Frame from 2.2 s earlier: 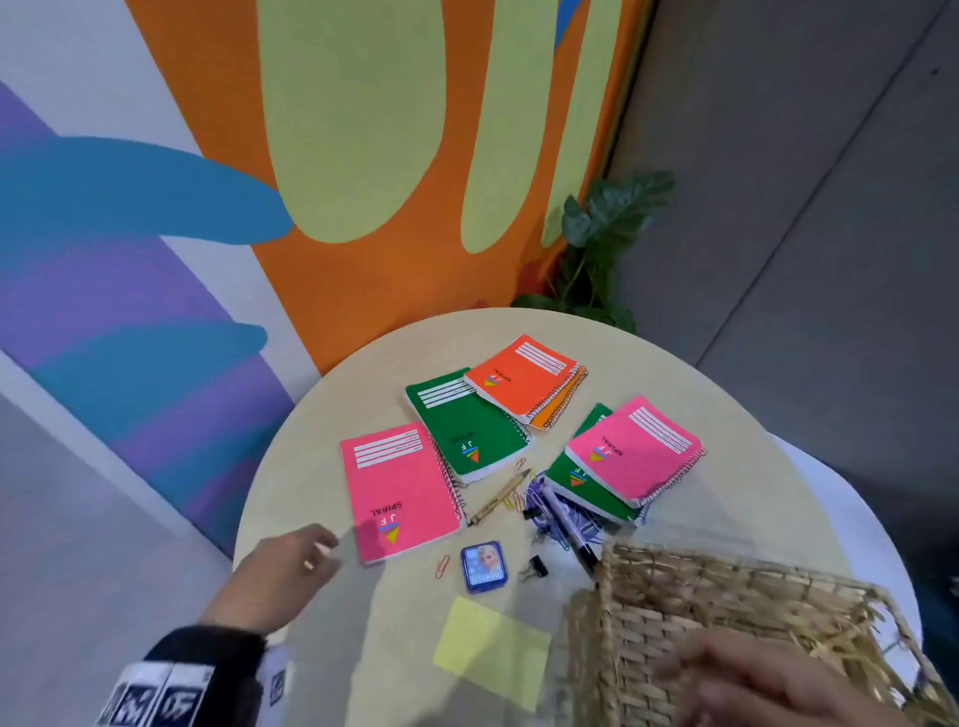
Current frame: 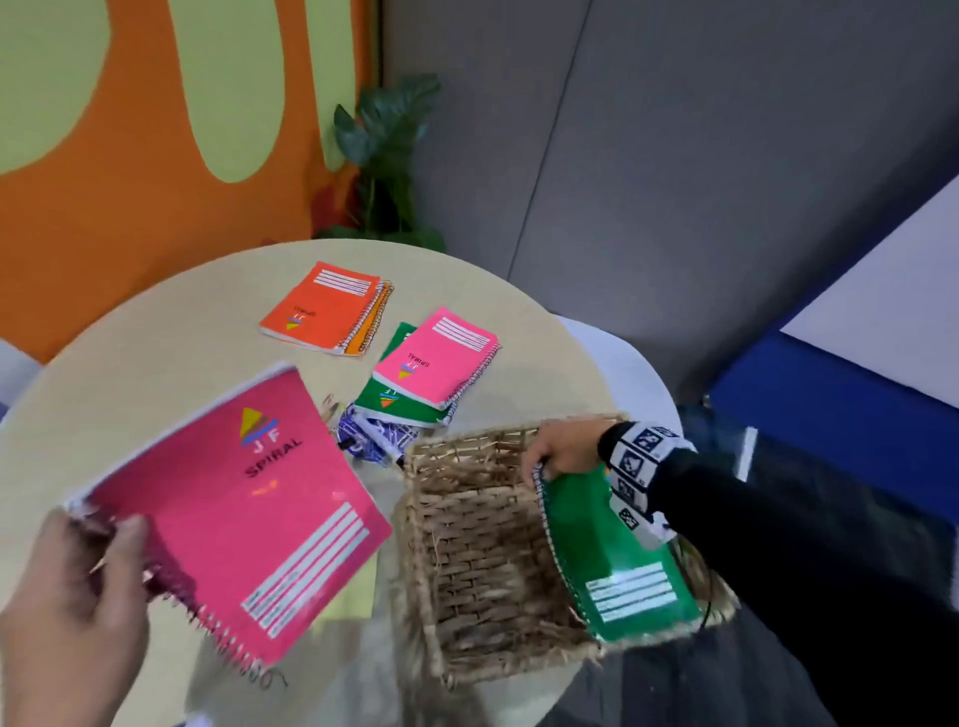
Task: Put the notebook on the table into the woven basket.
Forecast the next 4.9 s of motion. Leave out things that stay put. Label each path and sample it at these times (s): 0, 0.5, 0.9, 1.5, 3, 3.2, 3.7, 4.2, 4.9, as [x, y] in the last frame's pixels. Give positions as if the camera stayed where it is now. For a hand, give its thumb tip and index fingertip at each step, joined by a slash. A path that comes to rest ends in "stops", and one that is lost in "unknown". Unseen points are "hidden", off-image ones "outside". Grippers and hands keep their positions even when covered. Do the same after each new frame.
green spiral notebook: [614, 555] [593, 551] [593, 551] [593, 551] [593, 551] hidden hidden hidden hidden
pink spiral notebook: [240, 517] [464, 481] [607, 502] [546, 517] [546, 517] [546, 517] [546, 517] hidden hidden
pink spiral notebook: [437, 358] [437, 358] [437, 358] [437, 358] [571, 408] [610, 520] [598, 606] stops
red-orange spiral notebook: [322, 306] [322, 306] [322, 306] [322, 306] [288, 236] [290, 327] [355, 494] [538, 489] [592, 546]
left hand: [106, 541]/[131, 528] [377, 442]/[387, 415] [485, 432]/[484, 405] [286, 396]/[279, 375] [205, 258]/[221, 236] [167, 303]/[211, 279] [267, 481]/[301, 471] [379, 435]/[410, 371] [201, 537]/[226, 521]
right hand: [546, 477]/[531, 485] [529, 481]/[508, 427] [618, 496]/[603, 455] [558, 441]/[565, 439] [592, 380]/[554, 396] [555, 487]/[575, 501] [552, 537]/[516, 534] [569, 459]/[545, 414] [597, 502]/[610, 484]

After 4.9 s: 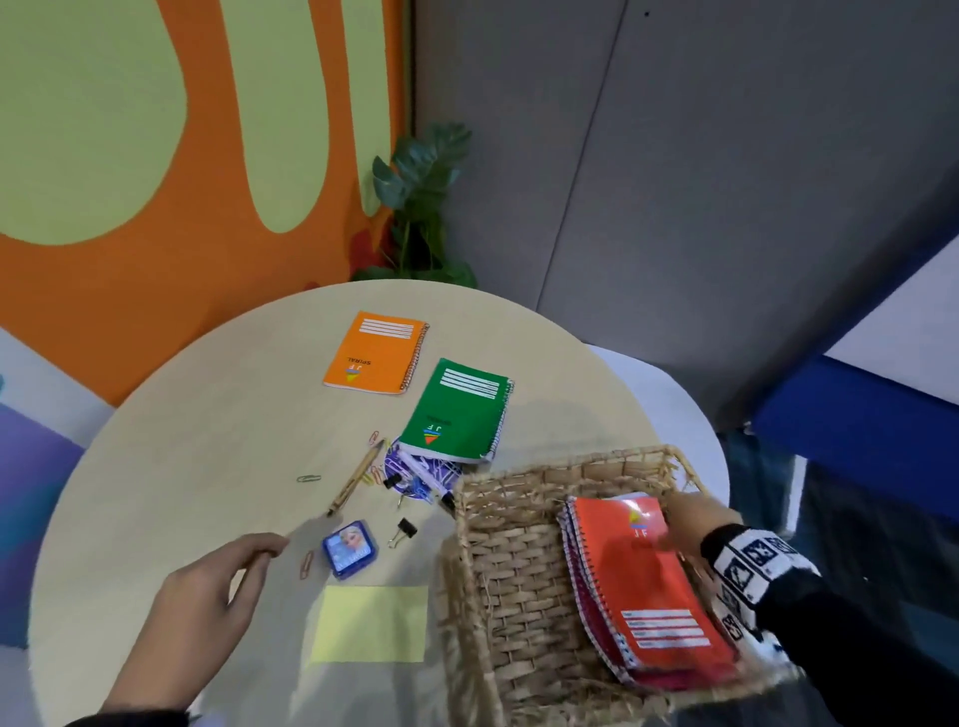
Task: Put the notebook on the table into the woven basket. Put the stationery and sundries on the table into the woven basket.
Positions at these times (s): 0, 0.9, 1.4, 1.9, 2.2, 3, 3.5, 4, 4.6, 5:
red-orange spiral notebook: [647, 588] [630, 567] [621, 556] [621, 556] [621, 556] [621, 556] hidden hidden hidden hidden
green spiral notebook: [457, 411] [446, 384] [546, 307] [656, 520] [644, 591] [574, 565] stops
orange spiral notebook: [378, 352] [367, 331] [375, 335] [390, 300] [400, 424] [676, 537] [651, 579] [643, 588] stops
yellow sticky note pad: [370, 624] [370, 624] [370, 624] [370, 624] [370, 624] [370, 624] [370, 624] [402, 626] [284, 666] [329, 575]
small blue picture box: [349, 549] [349, 549] [349, 549] [349, 549] [349, 549] [349, 549] [349, 549] [349, 549] [418, 513] [472, 485]
left hand: [268, 577]/[292, 561] [400, 380]/[387, 360] [396, 379]/[398, 385] [318, 300]/[328, 296] [318, 349]/[338, 355] [384, 488]/[396, 463] [378, 631]/[374, 589] [382, 635]/[389, 565] [268, 683]/[273, 634] [335, 572]/[315, 562]
right hand: [651, 540]/[663, 521] [480, 413]/[481, 405] [587, 323]/[575, 294] [636, 439]/[619, 458] [580, 538]/[578, 546] [685, 497]/[669, 467] [655, 556]/[676, 510] [523, 495]/[522, 462] [347, 558]/[335, 530] [472, 517]/[468, 476]

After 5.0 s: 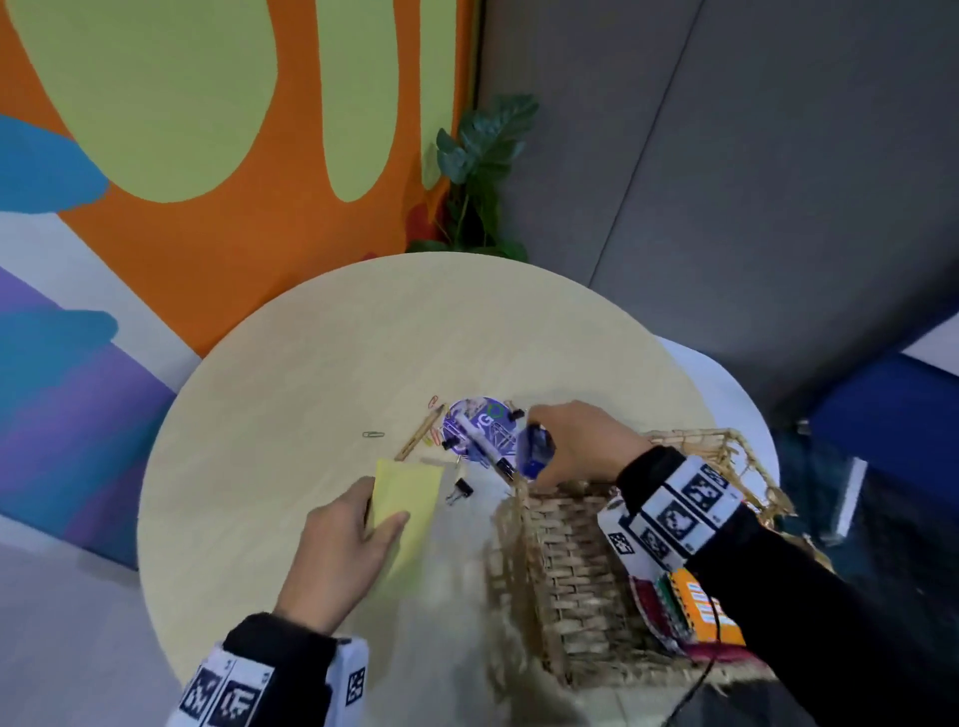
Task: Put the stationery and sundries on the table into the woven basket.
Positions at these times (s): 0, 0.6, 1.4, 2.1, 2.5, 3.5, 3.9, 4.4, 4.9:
yellow sticky note pad: [405, 517] [566, 516] [538, 515] stops
small blue picture box: [533, 450] [573, 523] [589, 523] stops
white marker with black cap: [485, 447] [485, 447] [485, 447] [496, 404] [503, 377] [565, 551] [574, 557] stops
tan wooden pen: [420, 432] [420, 432] [420, 432] [426, 422] [427, 418] [548, 523] [555, 542] [563, 560] [563, 560]
left hand: [414, 513]/[393, 504] [564, 476]/[561, 460] [491, 446]/[494, 440] [400, 440]/[403, 427] [407, 430]/[405, 420] [556, 536]/[561, 516] unknown
right hand: [537, 477]/[533, 439] [589, 526]/[584, 494] [556, 407]/[550, 405] [475, 428]/[474, 419] [490, 327]/[501, 337] [562, 496]/[575, 501] [643, 486]/[659, 521] [653, 467]/[657, 479] [448, 430]/[458, 428]

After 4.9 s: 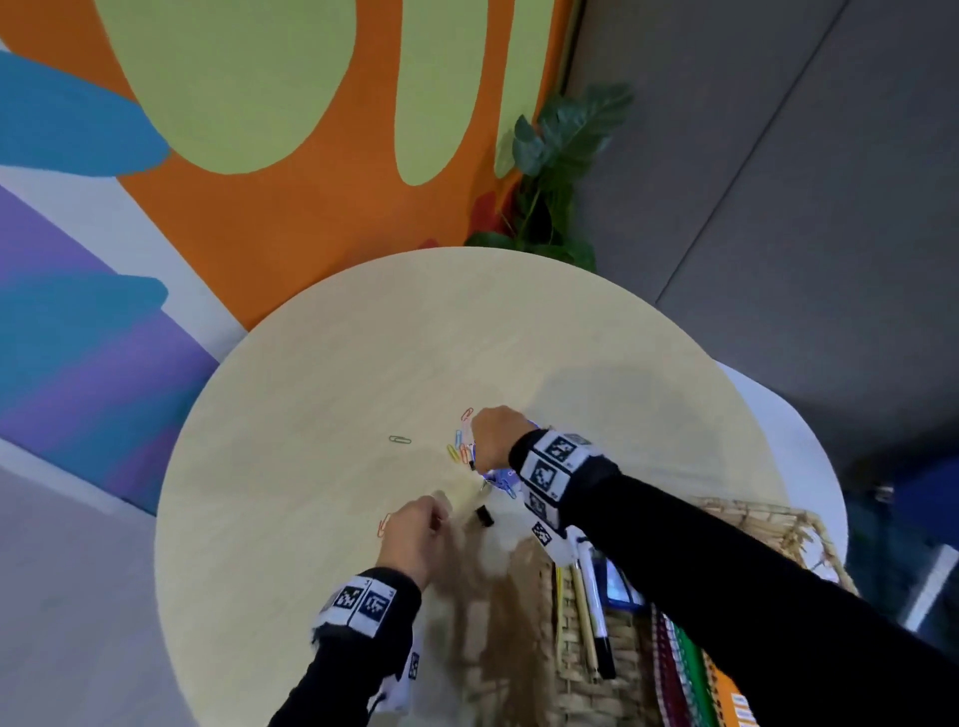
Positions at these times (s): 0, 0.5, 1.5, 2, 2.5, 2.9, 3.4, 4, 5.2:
black binder clip: [484, 516] [483, 520] [546, 503] hidden hidden hidden hidden hidden hidden
black binder clip: [555, 444] [555, 444] [555, 444] [555, 444] [555, 444] [555, 444] [539, 433] [619, 450] hidden
left hand: [447, 523]/[449, 521] [472, 517]/[472, 507] [562, 517]/[555, 508] unknown
right hand: [477, 457]/[487, 458] [456, 452]/[458, 445] [618, 605]/[608, 575] [741, 604]/[760, 639] [752, 621]/[761, 644] [591, 415]/[596, 420] [559, 442]/[566, 438] [619, 469]/[631, 470] [742, 644]/[752, 623]

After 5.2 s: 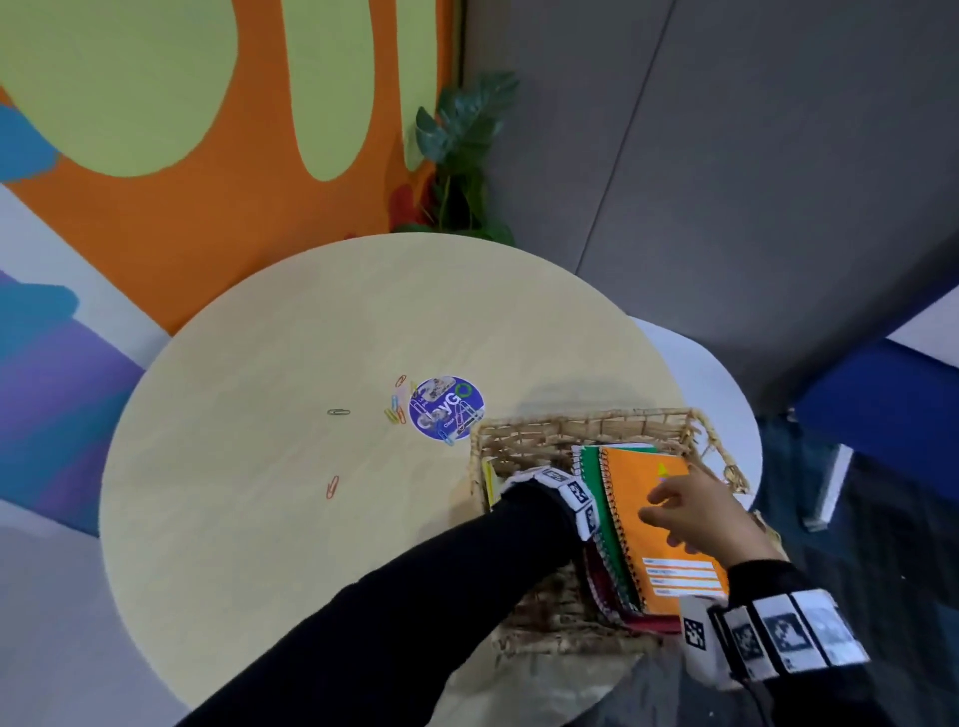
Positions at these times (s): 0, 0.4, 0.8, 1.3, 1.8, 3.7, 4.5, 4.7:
red paper clip: [333, 486] [333, 486] [320, 481] [305, 476] [289, 471] hidden hidden hidden
dark green paper clip: [339, 412] [339, 412] [339, 412] [335, 411] [341, 390] hidden hidden hidden
right hand: [640, 510]/[649, 496] [630, 467]/[632, 460] [453, 368]/[447, 370] [339, 393]/[338, 395] [338, 379]/[345, 381] [587, 453]/[586, 460] [402, 410]/[411, 410] [397, 411]/[407, 409]

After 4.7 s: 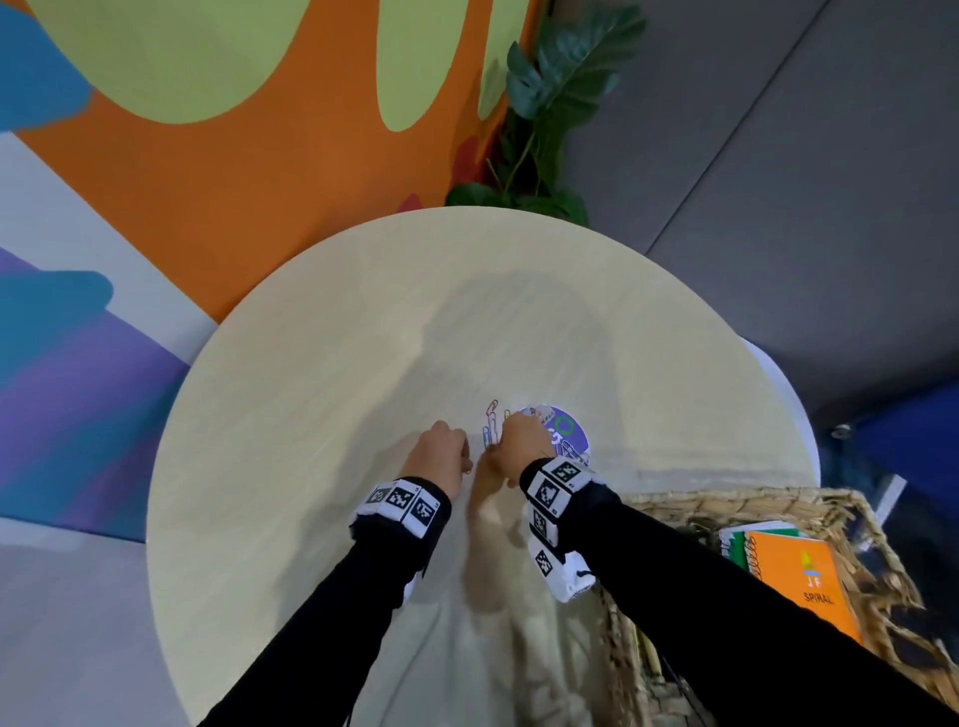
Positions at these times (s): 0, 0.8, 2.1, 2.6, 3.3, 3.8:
left hand: [464, 457]/[461, 458] [469, 463]/[465, 456] [706, 674]/[687, 664] [488, 459]/[489, 449] [467, 432]/[467, 441] [463, 453]/[466, 457]
right hand: [491, 449]/[502, 446] [707, 637]/[720, 665] [769, 688]/[783, 708] [614, 416]/[602, 421] [505, 431]/[522, 430] [532, 415]/[543, 419]

